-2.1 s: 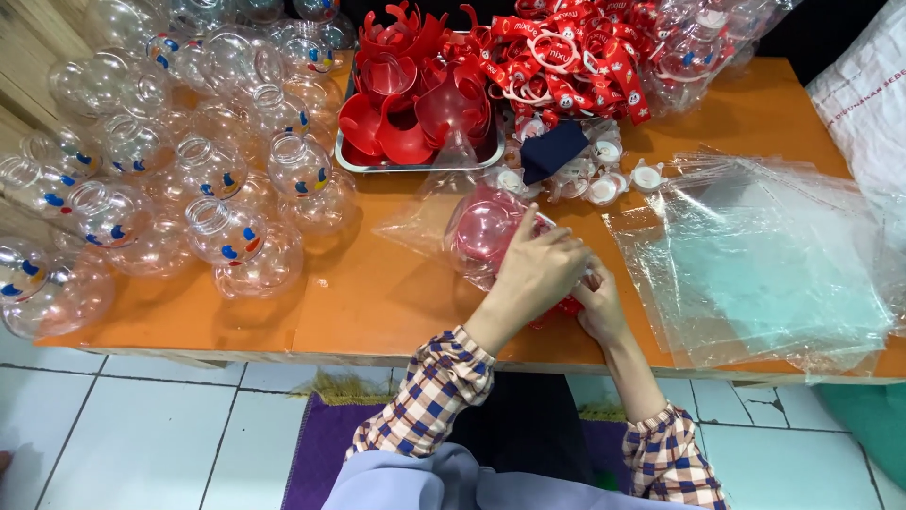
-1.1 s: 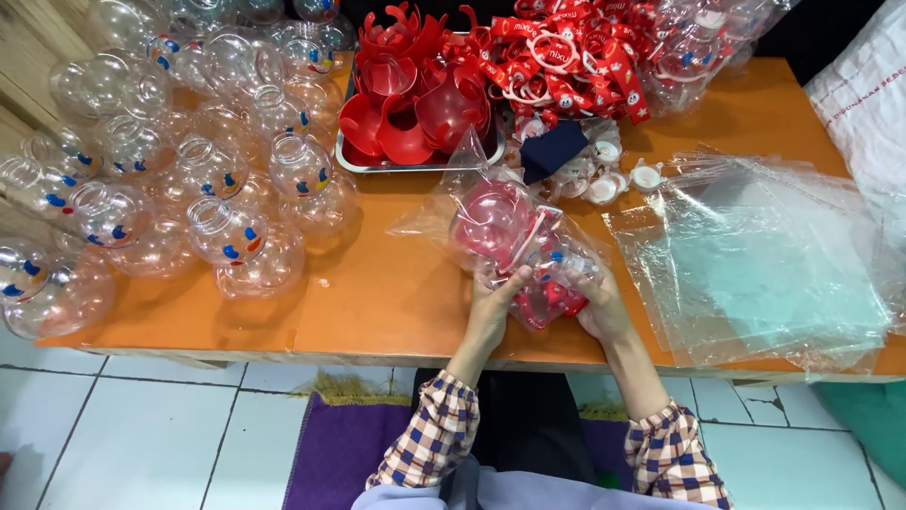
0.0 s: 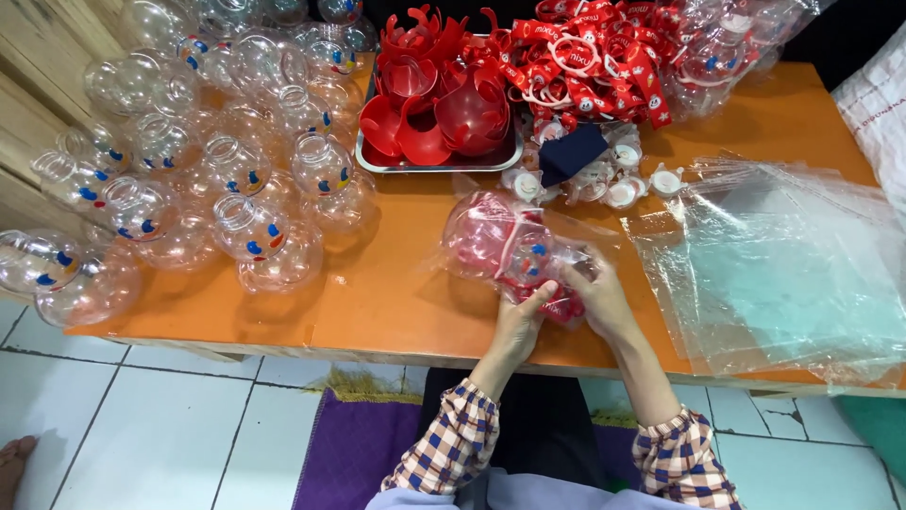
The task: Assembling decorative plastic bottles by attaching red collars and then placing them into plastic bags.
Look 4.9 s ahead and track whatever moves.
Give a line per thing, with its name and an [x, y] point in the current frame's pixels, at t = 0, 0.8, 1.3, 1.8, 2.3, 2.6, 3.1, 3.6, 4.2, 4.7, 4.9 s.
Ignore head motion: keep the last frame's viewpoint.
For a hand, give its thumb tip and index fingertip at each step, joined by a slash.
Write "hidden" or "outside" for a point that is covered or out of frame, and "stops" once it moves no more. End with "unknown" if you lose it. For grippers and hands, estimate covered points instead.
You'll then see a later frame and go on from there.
clear snowman bottle with red collar and lanyard: [512, 248] [552, 221] [533, 253] [520, 248] [526, 243] [530, 243] [532, 242] stops
clear plastic bag: [512, 244] [555, 221] [546, 246] [538, 243] [540, 224] [543, 223] [543, 222] [544, 224] [549, 230] stops
left hand: [559, 282]/[536, 256] [452, 290]/[437, 275] [543, 306]/[525, 205] [541, 294]/[485, 214] [543, 290]/[476, 217] [546, 287]/[482, 221] [550, 293]/[486, 223] [552, 294]/[491, 227] [537, 281]/[481, 186] [550, 251]/[533, 163] [547, 247]/[527, 163]
right hand: [547, 271]/[553, 243] [600, 220]/[603, 194] [559, 256]/[540, 215] [518, 252]/[494, 208] [576, 203]/[569, 202] [593, 213]/[614, 203] [590, 228]/[589, 223] [599, 230]/[611, 213] [554, 168]/[545, 182] [527, 165]/[533, 205] [513, 162]/[509, 186]

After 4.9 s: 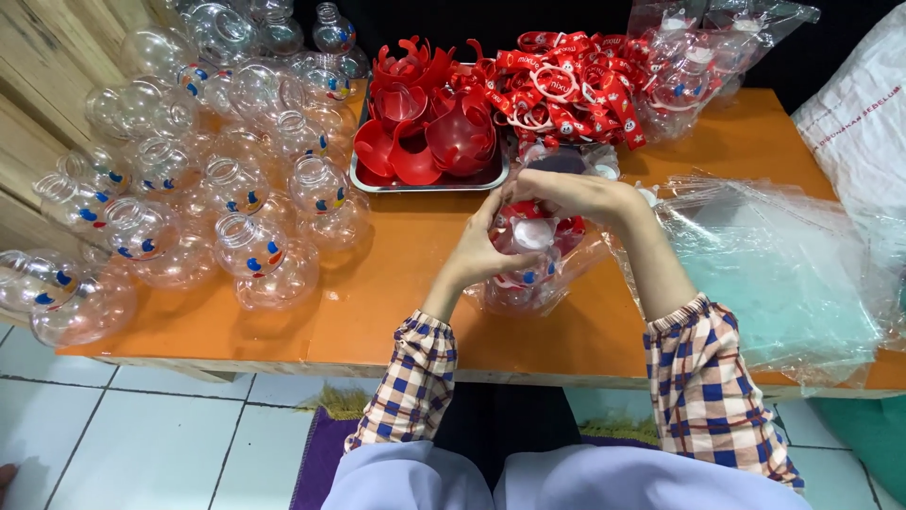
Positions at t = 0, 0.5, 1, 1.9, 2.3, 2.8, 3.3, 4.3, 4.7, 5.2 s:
clear snowman bottle with red collar and lanyard: [527, 258] [532, 253] [531, 255] [534, 254] [530, 251] [526, 254] [524, 254] [512, 254] [512, 254] [501, 254]
clear plastic bag: [535, 248] [538, 243] [537, 246] [539, 247] [534, 242] [533, 246] [532, 246] [520, 231] stops
left hand: [536, 261]/[515, 183] [541, 279]/[508, 189] [539, 280]/[507, 189] [537, 285]/[509, 211] [531, 278]/[501, 195] [535, 275]/[513, 215] [528, 276]/[506, 208] [520, 272]/[501, 204] [518, 273]/[498, 207] [501, 268]/[491, 208]
right hand: [503, 183]/[499, 205] [533, 202]/[547, 190] [507, 210]/[515, 203] [494, 203]/[491, 233] [529, 184]/[542, 204] [496, 192]/[529, 220] [495, 204]/[522, 228] [563, 197]/[578, 193] [574, 196]/[573, 191] [594, 159]/[594, 147]

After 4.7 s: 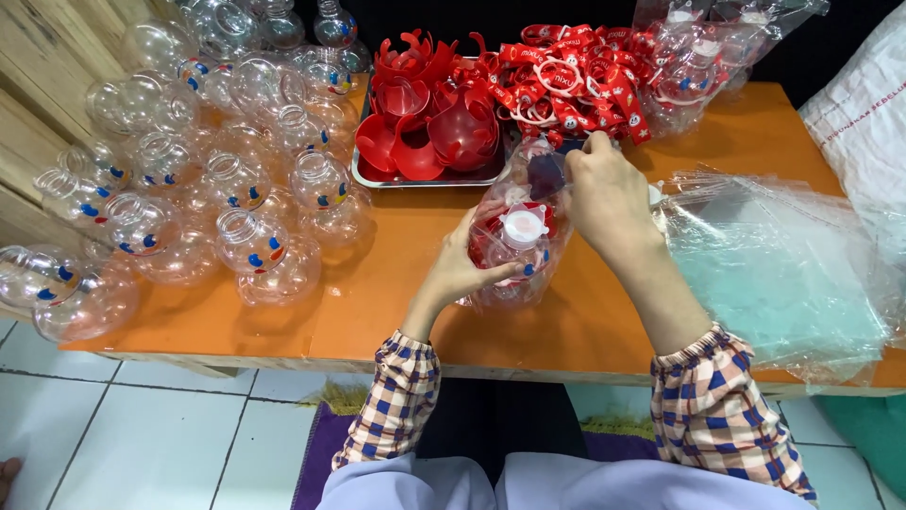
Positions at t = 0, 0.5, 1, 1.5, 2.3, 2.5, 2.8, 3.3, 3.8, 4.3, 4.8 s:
left hand: [519, 271]/[499, 204] [502, 266]/[492, 206] [500, 273]/[485, 193] [477, 215]/[480, 209] [459, 206]/[460, 194] [460, 209]/[458, 190] [454, 212]/[455, 195] [446, 216]/[455, 206] [446, 225]/[461, 221] [444, 234]/[454, 231] [444, 222]/[452, 214]
right hand: [575, 193]/[575, 188] [596, 157]/[596, 144] [561, 209]/[561, 188] [581, 200]/[578, 188] [591, 200]/[586, 186] [594, 197]/[590, 176] [598, 195]/[597, 181] [601, 204]/[601, 204] [604, 205]/[603, 212] [605, 213]/[598, 216] [585, 213]/[582, 209]

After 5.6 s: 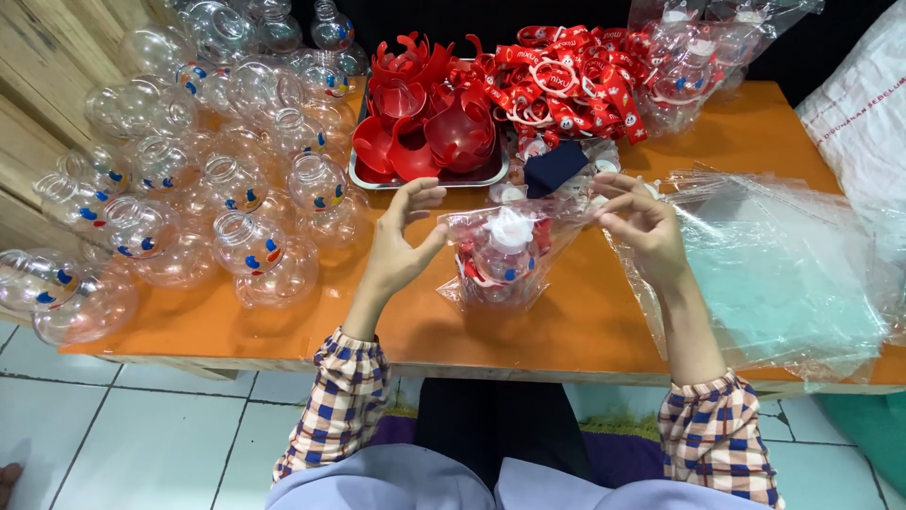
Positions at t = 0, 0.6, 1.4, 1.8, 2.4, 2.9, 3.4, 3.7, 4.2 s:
left hand: [445, 230]/[434, 179] [440, 214]/[450, 190] [442, 215]/[446, 198] [433, 217]/[440, 200] [436, 209]/[443, 194] [437, 211]/[449, 207] [430, 209]/[439, 214] [429, 207]/[438, 216] [430, 217]/[435, 217]
right hand: [601, 214]/[598, 214] [591, 225]/[590, 220] [595, 211]/[595, 194] [595, 210]/[597, 186] [591, 215]/[591, 193] [599, 218]/[597, 217] [604, 212]/[592, 213] [603, 215]/[590, 220] [584, 233]/[583, 227]

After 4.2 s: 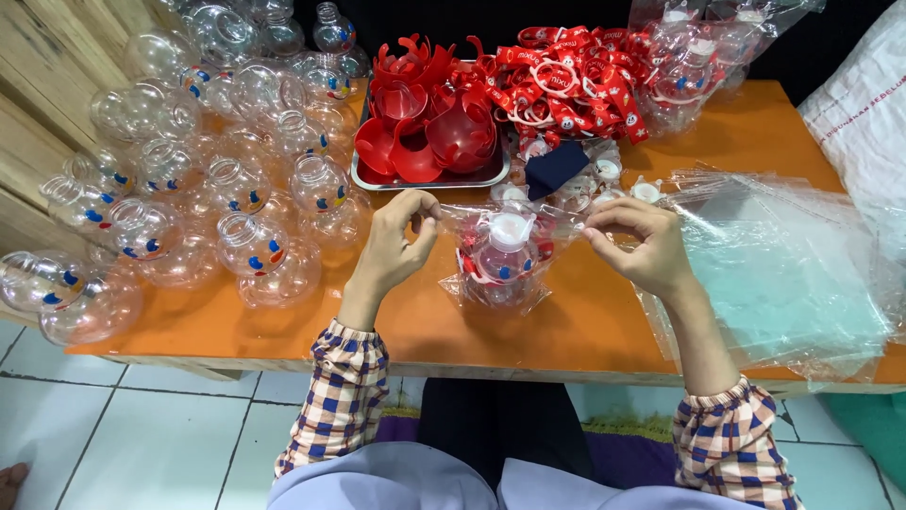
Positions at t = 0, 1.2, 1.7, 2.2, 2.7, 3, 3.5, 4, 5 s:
left hand: [433, 217]/[438, 218] [452, 225]/[449, 193] [475, 224]/[479, 217] [475, 220]/[479, 214] [465, 213]/[472, 209] [469, 222]/[473, 205] [486, 220]/[491, 215] [491, 225]/[491, 213] [459, 216]/[468, 209]
right hand: [587, 233]/[587, 227] [590, 229]/[599, 191] [562, 226]/[559, 217] [585, 235]/[571, 221] [587, 222]/[585, 212] [609, 245]/[585, 194] [547, 229]/[548, 226] [539, 233]/[538, 223] [591, 230]/[584, 224]

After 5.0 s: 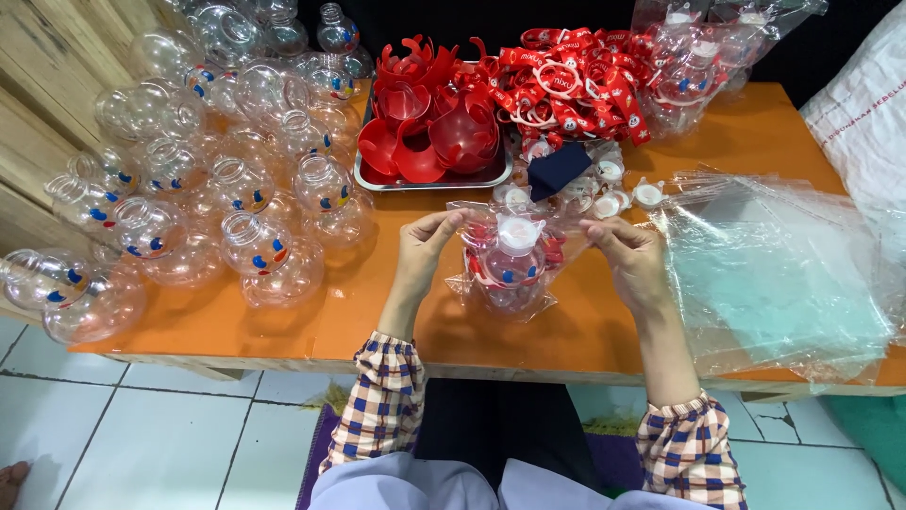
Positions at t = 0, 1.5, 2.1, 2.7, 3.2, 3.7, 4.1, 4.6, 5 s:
clear snowman bottle with red collar and lanyard: [512, 264] [600, 225] [610, 210] [731, 130] [811, 61] [762, 81] [754, 92] [763, 91] [761, 83]
clear plastic bag: [517, 254] [600, 209] [614, 196] [734, 123] [813, 52] [765, 76] [758, 86] [767, 84] [767, 79]
left hand: [461, 215]/[470, 209] [607, 259]/[553, 205] [609, 256]/[565, 188] [549, 144]/[537, 133] [508, 131]/[513, 123] [506, 133]/[505, 119] [501, 136]/[502, 124] stops
right hand: [591, 229]/[585, 224] [540, 290]/[621, 209] [566, 254]/[648, 193] [658, 175]/[742, 136] [738, 108]/[843, 70] [711, 119]/[820, 79] [716, 127]/[779, 122] [701, 133]/[739, 134] [715, 128]/[743, 117]

